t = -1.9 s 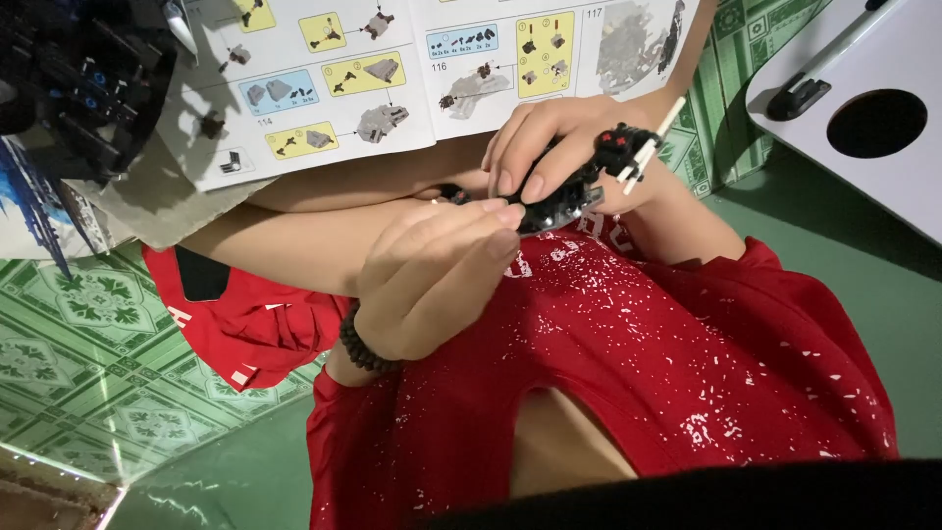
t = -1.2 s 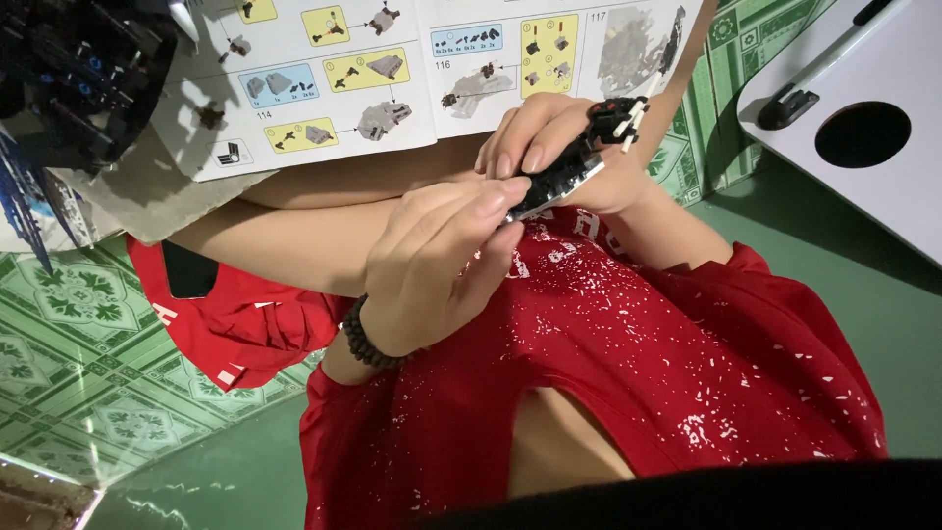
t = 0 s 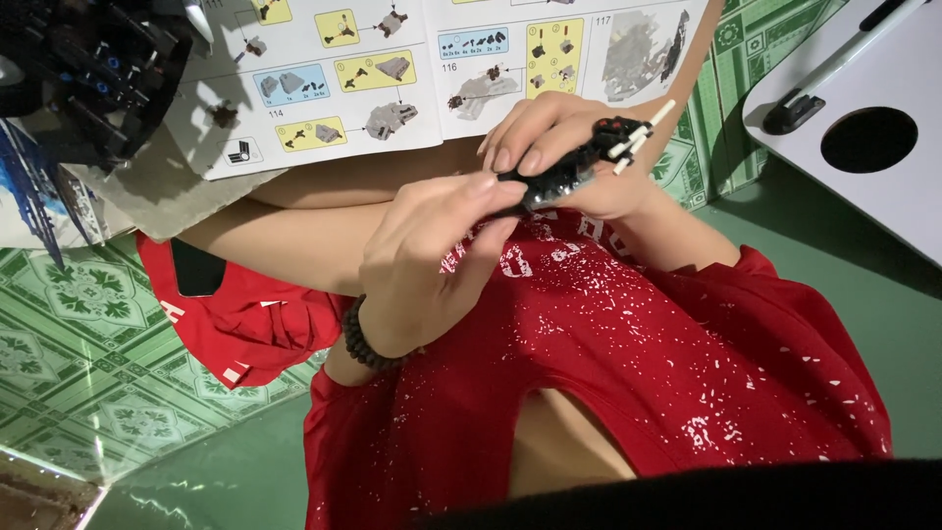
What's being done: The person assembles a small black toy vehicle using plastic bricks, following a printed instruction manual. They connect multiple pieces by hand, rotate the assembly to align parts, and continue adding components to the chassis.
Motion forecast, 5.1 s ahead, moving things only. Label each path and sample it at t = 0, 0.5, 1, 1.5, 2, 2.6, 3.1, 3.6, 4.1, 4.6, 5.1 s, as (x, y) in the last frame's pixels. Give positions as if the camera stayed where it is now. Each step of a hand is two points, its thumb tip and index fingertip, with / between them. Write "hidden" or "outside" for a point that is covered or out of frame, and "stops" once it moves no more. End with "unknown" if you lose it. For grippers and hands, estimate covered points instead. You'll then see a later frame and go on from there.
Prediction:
black brick sub-assembly with white rods: (551, 184) (540, 180) (536, 190) (538, 198) (538, 207) (548, 184) (539, 163) (536, 194) (534, 206) (534, 221) (525, 202)
left hand: (511, 218)/(487, 185) (485, 208)/(475, 164) (494, 216)/(487, 192) (522, 226)/(519, 211) (519, 237)/(513, 233) (542, 218)/(489, 195) (509, 206)/(500, 166) (493, 221)/(497, 196) (487, 229)/(483, 215) (506, 229)/(501, 227) (512, 226)/(478, 222)
right hand: (532, 196)/(529, 171) (516, 185)/(520, 166) (552, 187)/(519, 182) (572, 215)/(516, 190) (536, 211)/(513, 202) (539, 181)/(541, 167) (536, 179)/(525, 145) (521, 184)/(520, 189) (589, 209)/(522, 201) (584, 229)/(524, 217) (580, 213)/(518, 204)

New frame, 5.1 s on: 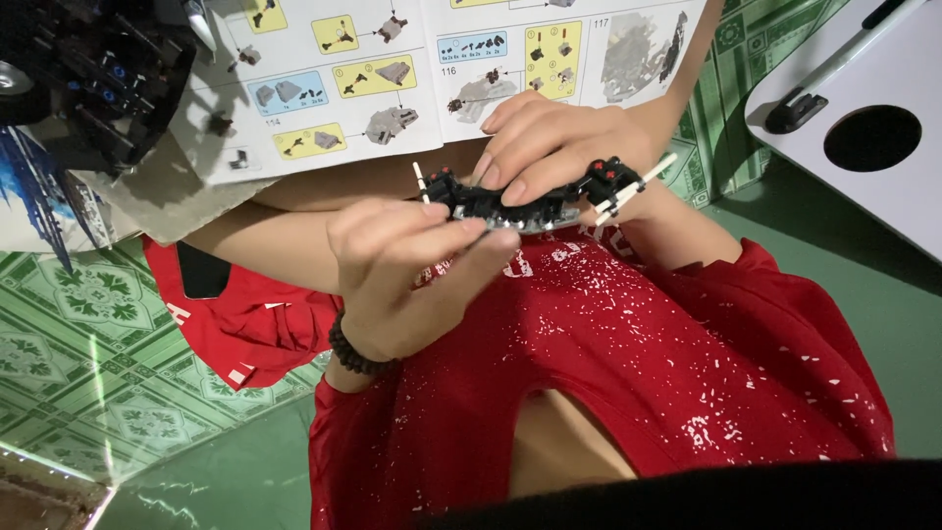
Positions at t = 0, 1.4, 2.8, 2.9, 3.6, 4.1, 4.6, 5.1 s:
black brick sub-assembly with white rods: (524, 208) (535, 203) (537, 197) (537, 198) (541, 198) (541, 197) (534, 207) (553, 229)
left hand: (511, 232)/(477, 228) (536, 240)/(511, 198) (496, 242)/(516, 209) (507, 230)/(519, 205) (502, 238)/(527, 193) (502, 230)/(529, 203) (471, 258)/(467, 228) (487, 257)/(471, 241)
right hand: (579, 219)/(518, 209) (554, 211)/(516, 188) (528, 192)/(514, 188) (530, 200)/(514, 193) (535, 196)/(520, 188) (540, 199)/(516, 187) (561, 209)/(529, 200) (558, 221)/(560, 224)

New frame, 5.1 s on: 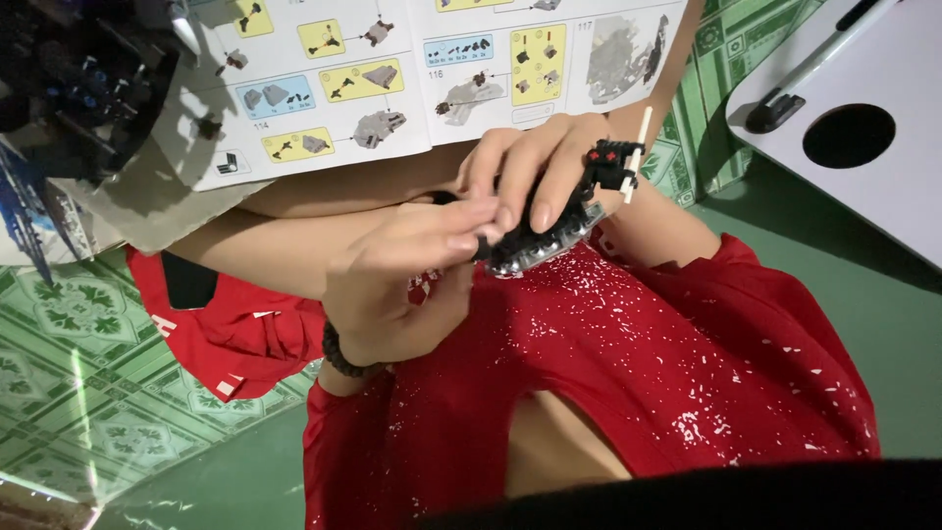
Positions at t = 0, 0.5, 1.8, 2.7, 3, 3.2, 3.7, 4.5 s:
black brick sub-assembly with white rods: (539, 233) (533, 186) (527, 185) (531, 192) (529, 207) (531, 209) (530, 211) (522, 217)
left hand: (475, 262)/(458, 246) (488, 252)/(478, 256) (474, 225)/(483, 190) (508, 222)/(502, 199) (503, 228)/(506, 212) (505, 233)/(511, 206) (505, 240)/(502, 217) (481, 233)/(470, 220)
right hand: (544, 225)/(545, 228) (538, 221)/(556, 217) (512, 199)/(532, 159) (516, 200)/(537, 169) (559, 224)/(515, 199) (571, 217)/(520, 195) (552, 214)/(512, 209) (557, 228)/(505, 215)

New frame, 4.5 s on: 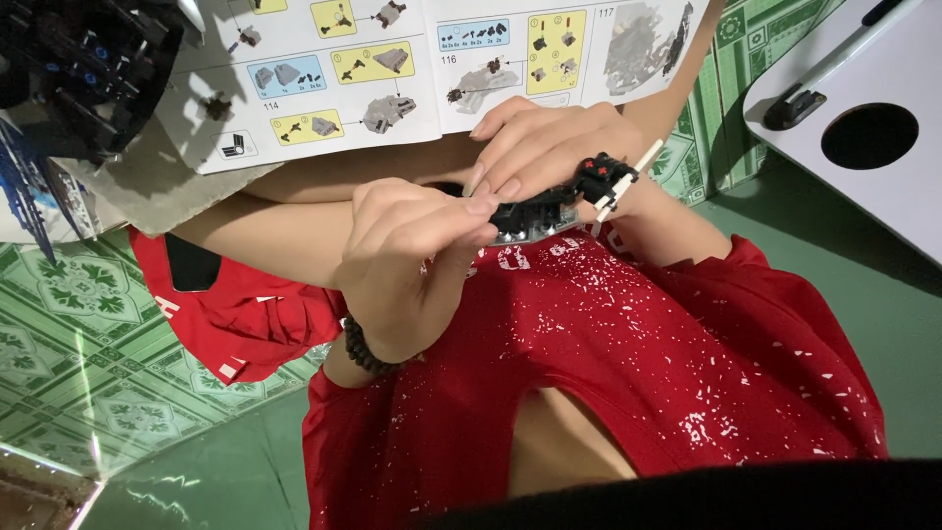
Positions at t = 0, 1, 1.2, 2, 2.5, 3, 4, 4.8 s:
black brick sub-assembly with white rods: (533, 211) (527, 209) (530, 210) (529, 201) (548, 215) (547, 180) (591, 143) outside
left hand: (490, 226)/(480, 213) (503, 238)/(500, 197) (494, 233)/(495, 208) (458, 183)/(469, 144) (511, 231)/(522, 192) (420, 231)/(405, 245) (441, 117)/(461, 136) (194, 1)/outside
right hand: (569, 224)/(516, 208) (545, 210)/(506, 206) (525, 217)/(511, 210) (520, 195)/(524, 190) (542, 213)/(522, 213) (566, 177)/(525, 209) (638, 147)/(529, 159) outside/(403, 53)

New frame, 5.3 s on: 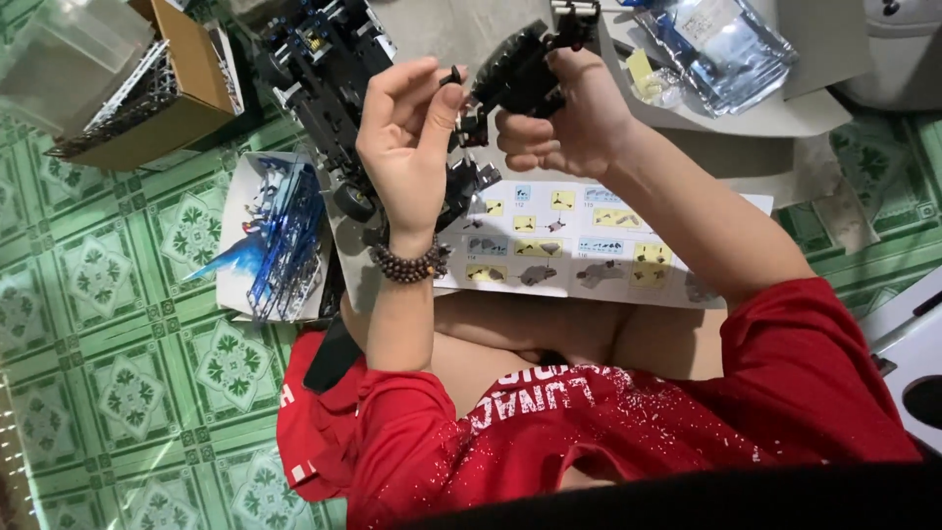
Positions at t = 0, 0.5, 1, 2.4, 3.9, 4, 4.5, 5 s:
black brick sub-assembly with white rods: (515, 74) (510, 115) (533, 97) (517, 88) (511, 99) (509, 99) (509, 109) (508, 100)
small black brick piece: (452, 77) (464, 60) (492, 87) hidden (489, 104) (490, 105) (498, 109) (495, 119)
left hand: (460, 95)/(433, 64) (465, 75)/(459, 55) (513, 101)/(491, 48) (493, 120)/(489, 87) (486, 104)/(481, 95) (487, 106)/(481, 97) (496, 114)/(488, 98) (484, 117)/(492, 105)
right hand: (536, 52)/(511, 101) (521, 89)/(493, 76) (552, 36)/(501, 113) (532, 75)/(503, 120) (519, 118)/(504, 118) (516, 117)/(499, 118) (518, 131)/(506, 124) (516, 122)/(501, 120)

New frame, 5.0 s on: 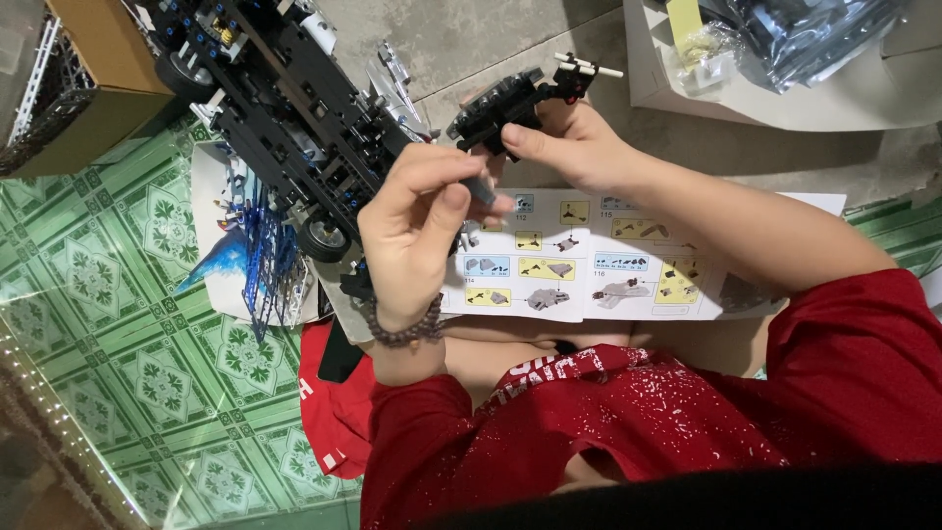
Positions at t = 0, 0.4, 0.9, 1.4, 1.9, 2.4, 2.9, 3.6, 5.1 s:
black brick sub-assembly with white rods: (500, 109) (500, 110) (504, 118) (509, 135) (513, 139) (512, 142) (505, 139) (548, 108) (510, 127)
small black brick piece: (478, 190) (451, 186) hidden hidden hidden hidden hidden hidden hidden
left hand: (464, 191)/(473, 168) (434, 189)/(452, 164) (444, 183)/(464, 156) (487, 166)/(476, 147) (490, 164)/(478, 157) (488, 167)/(480, 158) (483, 168)/(481, 162) (369, 179)/(378, 124) (483, 150)/(477, 141)
right hand: (512, 141)/(492, 135) (512, 138)/(491, 140) (511, 148)/(491, 138) (502, 168)/(507, 188) (504, 171)/(510, 186) (501, 172)/(509, 193) (499, 174)/(511, 199) (560, 122)/(540, 113) (511, 149)/(494, 150)

